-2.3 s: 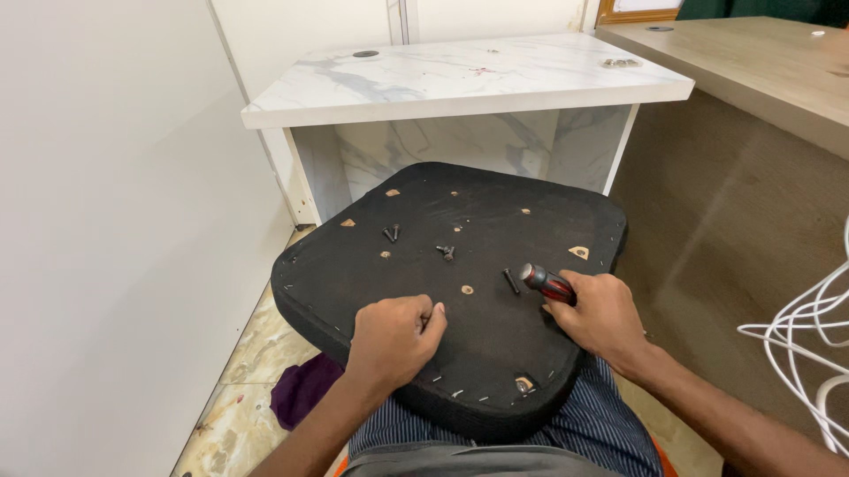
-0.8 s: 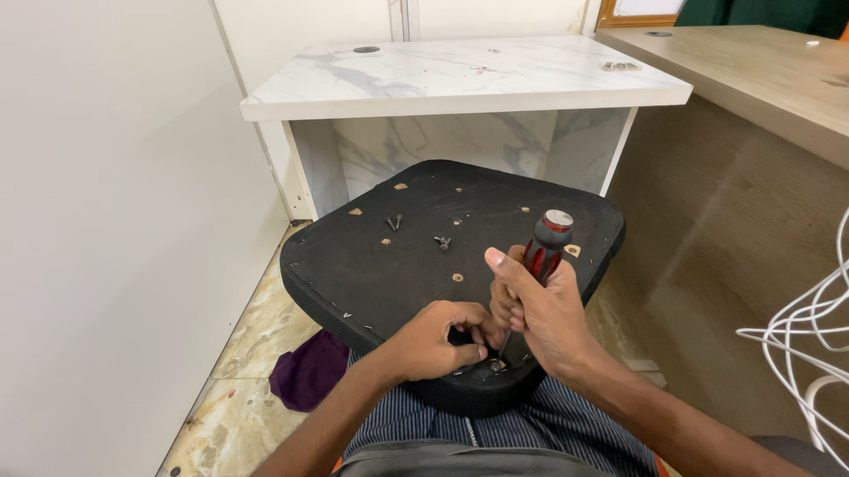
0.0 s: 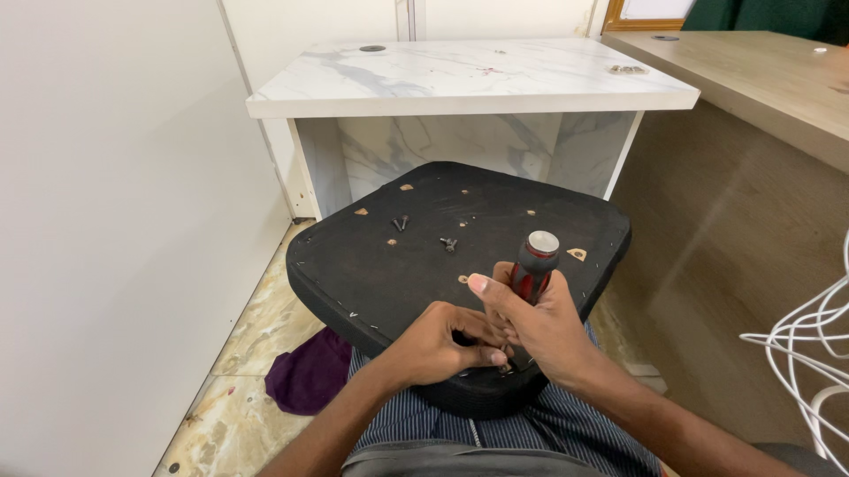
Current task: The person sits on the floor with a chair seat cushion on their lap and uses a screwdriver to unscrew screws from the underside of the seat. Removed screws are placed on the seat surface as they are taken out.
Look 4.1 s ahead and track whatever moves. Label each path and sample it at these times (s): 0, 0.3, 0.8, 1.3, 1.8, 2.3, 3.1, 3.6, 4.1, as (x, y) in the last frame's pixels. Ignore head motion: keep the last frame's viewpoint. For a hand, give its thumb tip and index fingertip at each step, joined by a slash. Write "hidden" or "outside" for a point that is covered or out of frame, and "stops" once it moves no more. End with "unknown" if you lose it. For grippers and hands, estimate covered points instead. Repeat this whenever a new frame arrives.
red and black screwdriver: (529, 282) (525, 285) (523, 283) (530, 267) (526, 266) (533, 265) (528, 270) (542, 290) (542, 283)
right hand: (479, 279)/(507, 316) (474, 285)/(504, 320) (473, 284)/(505, 317) (487, 261)/(501, 293) (507, 250)/(503, 257) (513, 248)/(510, 254) (503, 258)/(503, 265) (493, 287)/(534, 311) (508, 311)/(550, 304)

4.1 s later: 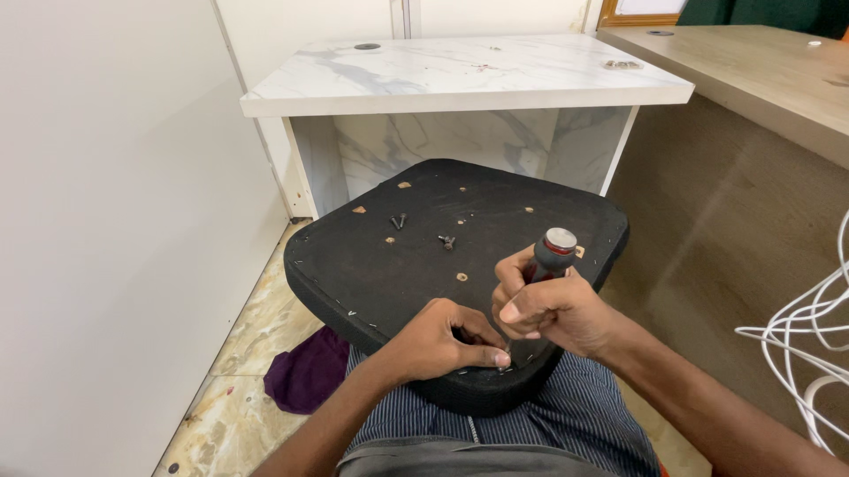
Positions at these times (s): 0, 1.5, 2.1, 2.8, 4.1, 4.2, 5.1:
red and black screwdriver: (543, 280) (547, 285) (526, 275) (516, 293) (509, 295) (536, 289) (528, 282)
right hand: (508, 308)/(550, 300) (519, 301)/(546, 288) (517, 300)/(527, 279) (505, 322)/(495, 294) (461, 294)/(487, 328) (489, 281)/(497, 307) (499, 304)/(524, 286)

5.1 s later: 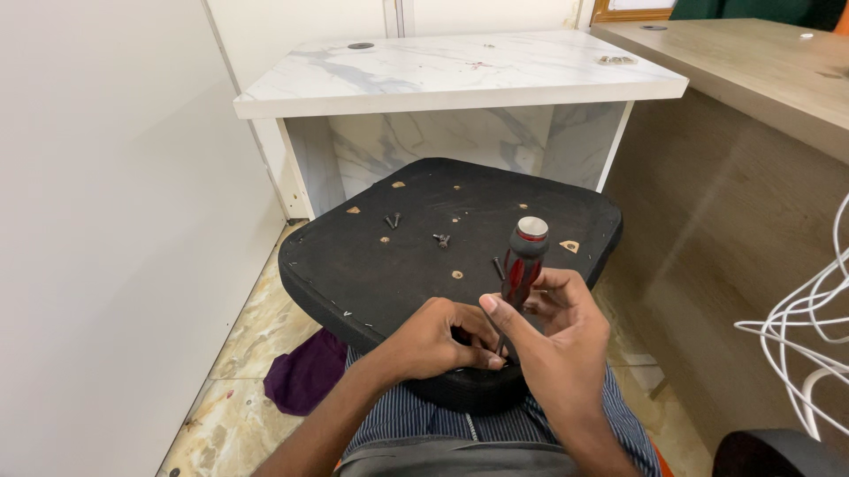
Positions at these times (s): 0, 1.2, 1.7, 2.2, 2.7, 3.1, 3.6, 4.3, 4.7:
red and black screwdriver: (519, 277) (516, 266) (520, 268) (531, 269) (537, 272) (539, 276) (530, 267) stops
left hand: (497, 368)/(495, 357) (499, 366)/(501, 355) (498, 366)/(500, 355) (500, 359)/(496, 350) (502, 347)/(496, 349) (501, 346)/(496, 348) (501, 333)/(490, 353) stops
right hand: (491, 299)/(516, 281) (511, 296)/(502, 272) (504, 298)/(503, 283) (509, 299)/(514, 273) (515, 304)/(518, 270) (515, 302)/(514, 273) (522, 297)/(515, 269) (511, 298)/(516, 270) (509, 299)/(515, 276)

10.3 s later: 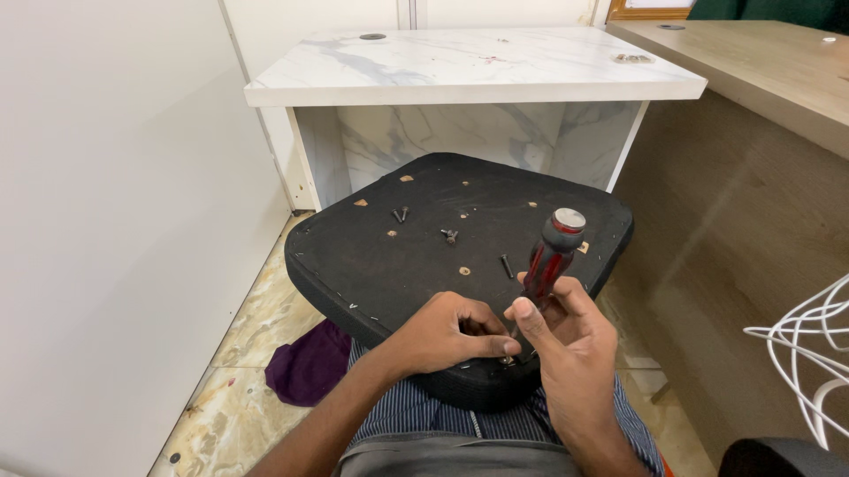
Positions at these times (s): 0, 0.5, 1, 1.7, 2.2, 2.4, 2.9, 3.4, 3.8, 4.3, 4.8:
right hand: (518, 299)/(521, 284) (518, 302)/(519, 275) (525, 300)/(522, 275) (518, 307)/(520, 280) (515, 309)/(525, 282) (530, 304)/(523, 279) (531, 301)/(526, 275) (536, 302)/(532, 269) (519, 304)/(529, 274) (516, 304)/(525, 278) (521, 302)/(525, 281)

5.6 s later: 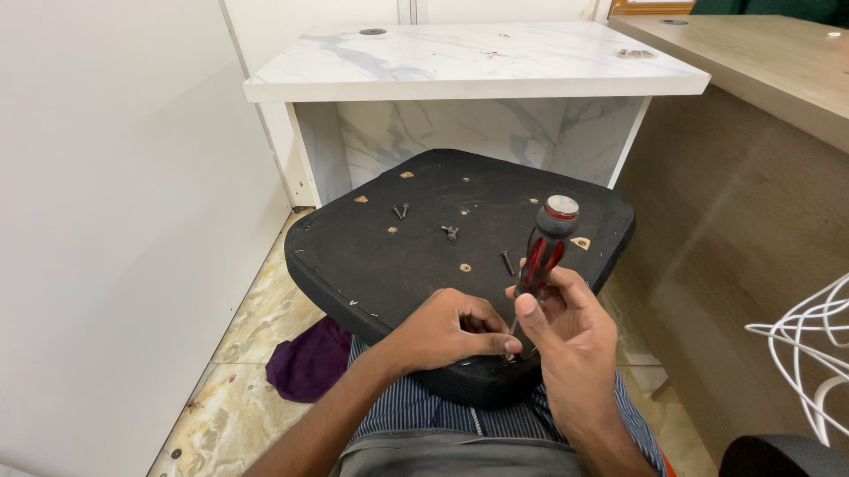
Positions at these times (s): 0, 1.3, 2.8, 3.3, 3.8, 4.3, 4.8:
red and black screwdriver: (540, 260) (546, 264) (622, 268) (637, 268) (649, 265) stops
black chair seat cushion: (456, 258) (456, 258) (525, 254) (548, 251) (559, 245) (545, 246) (539, 245)
left hand: (512, 348)/(502, 347) (515, 353)/(504, 346) (561, 351)/(555, 344) (577, 348)/(571, 339) (587, 347)/(587, 341) (580, 349)/(576, 340) (574, 348)/(573, 339)
right hand: (521, 298)/(524, 274) (545, 295)/(528, 275) (601, 299)/(591, 271) (621, 295)/(610, 270) (639, 295)/(629, 276) (630, 292)/(623, 269) (624, 296)/(621, 271)

